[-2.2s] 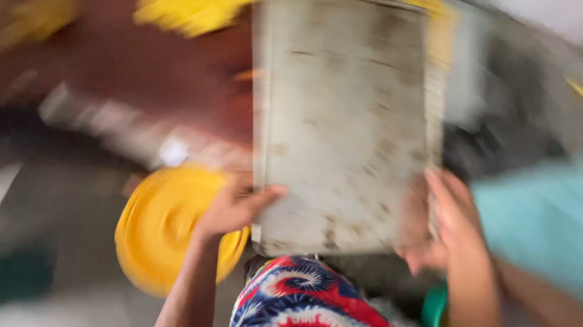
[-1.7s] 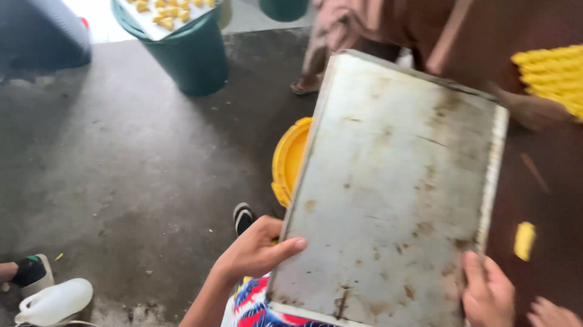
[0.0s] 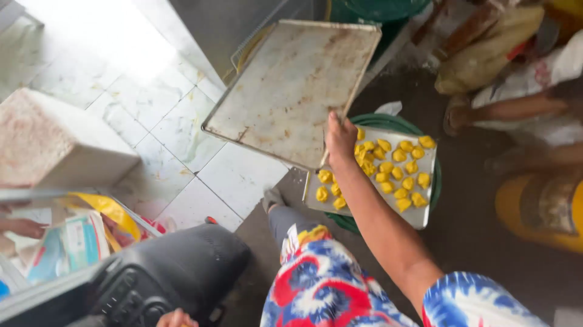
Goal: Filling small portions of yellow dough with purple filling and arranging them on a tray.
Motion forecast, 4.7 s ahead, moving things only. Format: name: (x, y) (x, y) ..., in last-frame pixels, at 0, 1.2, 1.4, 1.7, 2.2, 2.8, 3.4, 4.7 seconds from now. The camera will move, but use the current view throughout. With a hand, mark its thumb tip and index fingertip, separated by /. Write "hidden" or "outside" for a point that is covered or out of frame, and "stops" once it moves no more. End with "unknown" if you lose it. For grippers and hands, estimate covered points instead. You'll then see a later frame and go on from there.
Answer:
stained metal baking tray: (293, 91) (292, 62) (284, 59) (278, 58) (297, 59) (311, 50) stops
plastic bag of purple filling: hidden (357, 89) (356, 86) (370, 101) (373, 103) (380, 97) stops
yellow dough piece: hidden (244, 113) (240, 112) (237, 109) (259, 114) (273, 70) (318, 44) (316, 42)
left hand: (173, 295)/(176, 295) (246, 98)/(252, 108) (242, 99)/(246, 110) (241, 96)/(240, 112) (269, 102)/(264, 116) (275, 77)/(275, 72) (312, 46)/(314, 31) (395, 185)/(402, 179)
right hand: (332, 110)/(329, 121) (377, 101)/(385, 97) (386, 103)/(386, 101) (416, 116)/(421, 114) (425, 122)/(427, 119) (412, 146)/(412, 149) (299, 262)/(298, 271) (374, 325)/(373, 322)

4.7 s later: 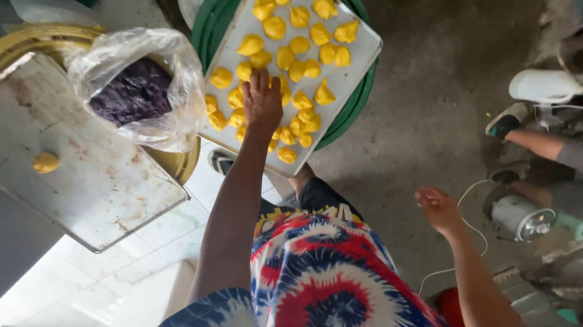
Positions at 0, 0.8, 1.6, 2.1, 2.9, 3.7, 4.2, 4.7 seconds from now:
yellow dough piece: hidden (241, 113) (275, 131) (390, 126) (241, 198) (129, 225) (140, 230) (155, 227)
left hand: (279, 97)/(274, 84) (236, 125)/(219, 106) (242, 141)/(233, 123) (293, 128)/(288, 107) (243, 205)/(230, 180) (135, 234)/(132, 225) (138, 241)/(140, 228) (151, 235)/(154, 222)
right hand: (418, 200)/(417, 193) (258, 96)/(250, 99) (269, 138)/(273, 125) (396, 121)/(386, 114) (247, 197)/(236, 187) (163, 101)/(175, 88) (164, 92)/(171, 82) (155, 87)/(153, 80)

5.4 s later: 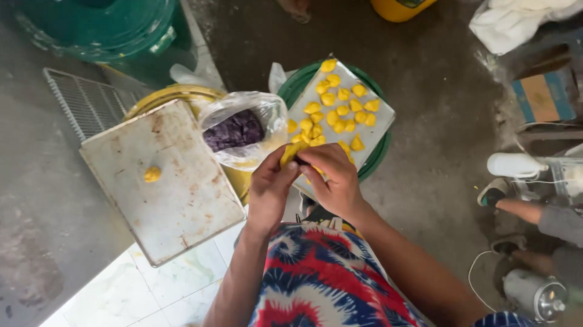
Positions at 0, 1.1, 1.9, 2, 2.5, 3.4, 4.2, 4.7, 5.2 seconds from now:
yellow dough piece: (292, 153) (261, 227) (326, 195) (350, 200) (403, 222) (363, 222) (433, 204) (445, 200) (353, 196)
small lump of purple filling: (300, 160) (266, 228) (321, 200) (346, 206) hidden hidden hidden hidden hidden
left hand: (294, 167)/(290, 148) (266, 234)/(261, 221) (321, 207)/(319, 189) (340, 209)/(338, 189) (395, 232)/(384, 203) (349, 222)/(354, 209) (424, 212)/(427, 203) (435, 210)/(436, 190) (358, 200)/(341, 182)
right hand: (300, 167)/(295, 154) (264, 122)/(258, 112) (331, 203)/(327, 187) (355, 205)/(352, 190) (407, 225)/(399, 217) (370, 223)/(365, 202) (431, 207)/(426, 208) (437, 199)/(431, 197) (365, 196)/(358, 191)

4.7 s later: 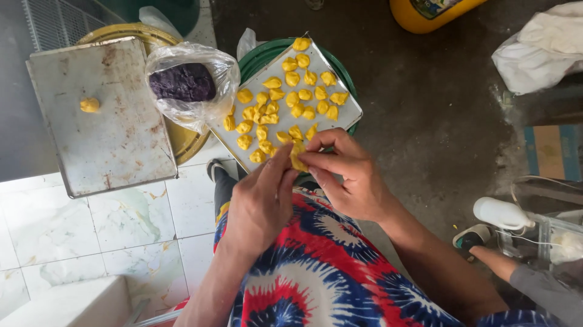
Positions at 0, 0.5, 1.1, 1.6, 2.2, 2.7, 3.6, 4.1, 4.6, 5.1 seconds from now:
yellow dough piece: (298, 157) (204, 137) (130, 137) (116, 136) stops
yellow dough piece: hidden hidden hidden hidden (272, 116) (253, 134) (115, 170) (131, 170) (228, 93) (282, 101)
small lump of purple filling: hidden hidden hidden hidden hidden hidden hidden hidden (242, 94) (286, 113)
left hand: (294, 171)/(295, 146) (227, 150)/(217, 130) (132, 144)/(129, 129) (247, 147)/(248, 144) (277, 121)/(273, 114) (253, 140)/(246, 124) (127, 184)/(133, 177) (142, 180)/(150, 177) (224, 99)/(230, 88) (282, 124)/(285, 95)
right hand: (309, 164)/(298, 158) (230, 145)/(218, 135) (224, 178)/(228, 164) (277, 208)/(279, 199) (362, 233)/(360, 227) (269, 153)/(266, 132) (203, 101)/(192, 85) (208, 102)/(200, 94) (243, 101)/(243, 78) (290, 116)/(292, 101)

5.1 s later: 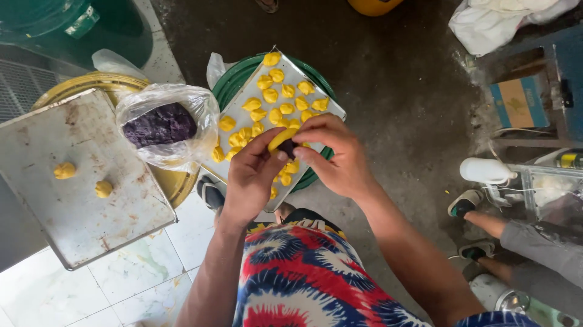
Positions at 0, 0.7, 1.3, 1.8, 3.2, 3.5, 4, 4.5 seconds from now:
yellow dough piece: (283, 139) (236, 176) (286, 195) (229, 204) (87, 174) stops
yellow dough piece: (252, 104) (252, 104) (252, 104) (252, 104) (252, 110) (267, 115) (273, 114) (245, 200)
left hand: (286, 158)/(282, 129) (218, 192)/(214, 162) (277, 218)/(279, 196) (230, 220)/(217, 201) (135, 247)/(120, 236) (229, 167)/(220, 159) (275, 125)/(269, 112) (249, 196)/(249, 190)
right hand: (294, 151)/(293, 137) (227, 189)/(211, 176) (297, 199)/(288, 185) (224, 211)/(208, 203) (259, 118)/(253, 107) (271, 122)/(268, 120) (329, 177)/(327, 172) (251, 203)/(246, 184)

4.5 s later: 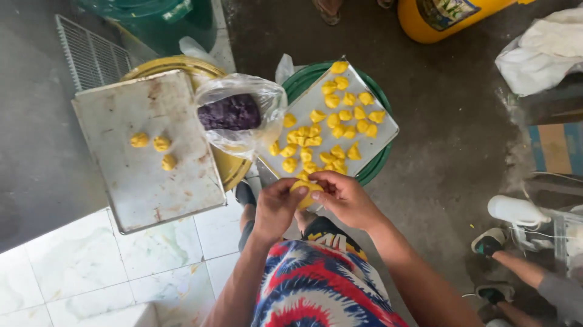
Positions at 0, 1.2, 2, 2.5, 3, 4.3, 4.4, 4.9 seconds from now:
yellow dough piece: (306, 191) (157, 226) (332, 167) (194, 177) (110, 174) (137, 215) (126, 178) (116, 140)
yellow dough piece: (289, 120) (289, 120) (289, 120) (289, 120) (289, 120) (289, 120) (289, 120) (269, 135)
small lump of purple filling: hidden hidden (332, 172) (201, 180) hidden hidden hidden hidden
left hand: (305, 189)/(304, 184) (162, 234)/(165, 229) (323, 171)/(324, 156) (204, 192)/(198, 167) (127, 187)/(120, 164) (154, 223)/(158, 205) (134, 187)/(138, 175) (144, 168)/(137, 143)
right hand: (309, 195)/(306, 178) (237, 136)/(236, 133) (360, 159)/(350, 145) (209, 177)/(197, 174) (138, 182)/(123, 174) (147, 213)/(119, 201) (157, 176)/(147, 159) (272, 143)/(269, 128)

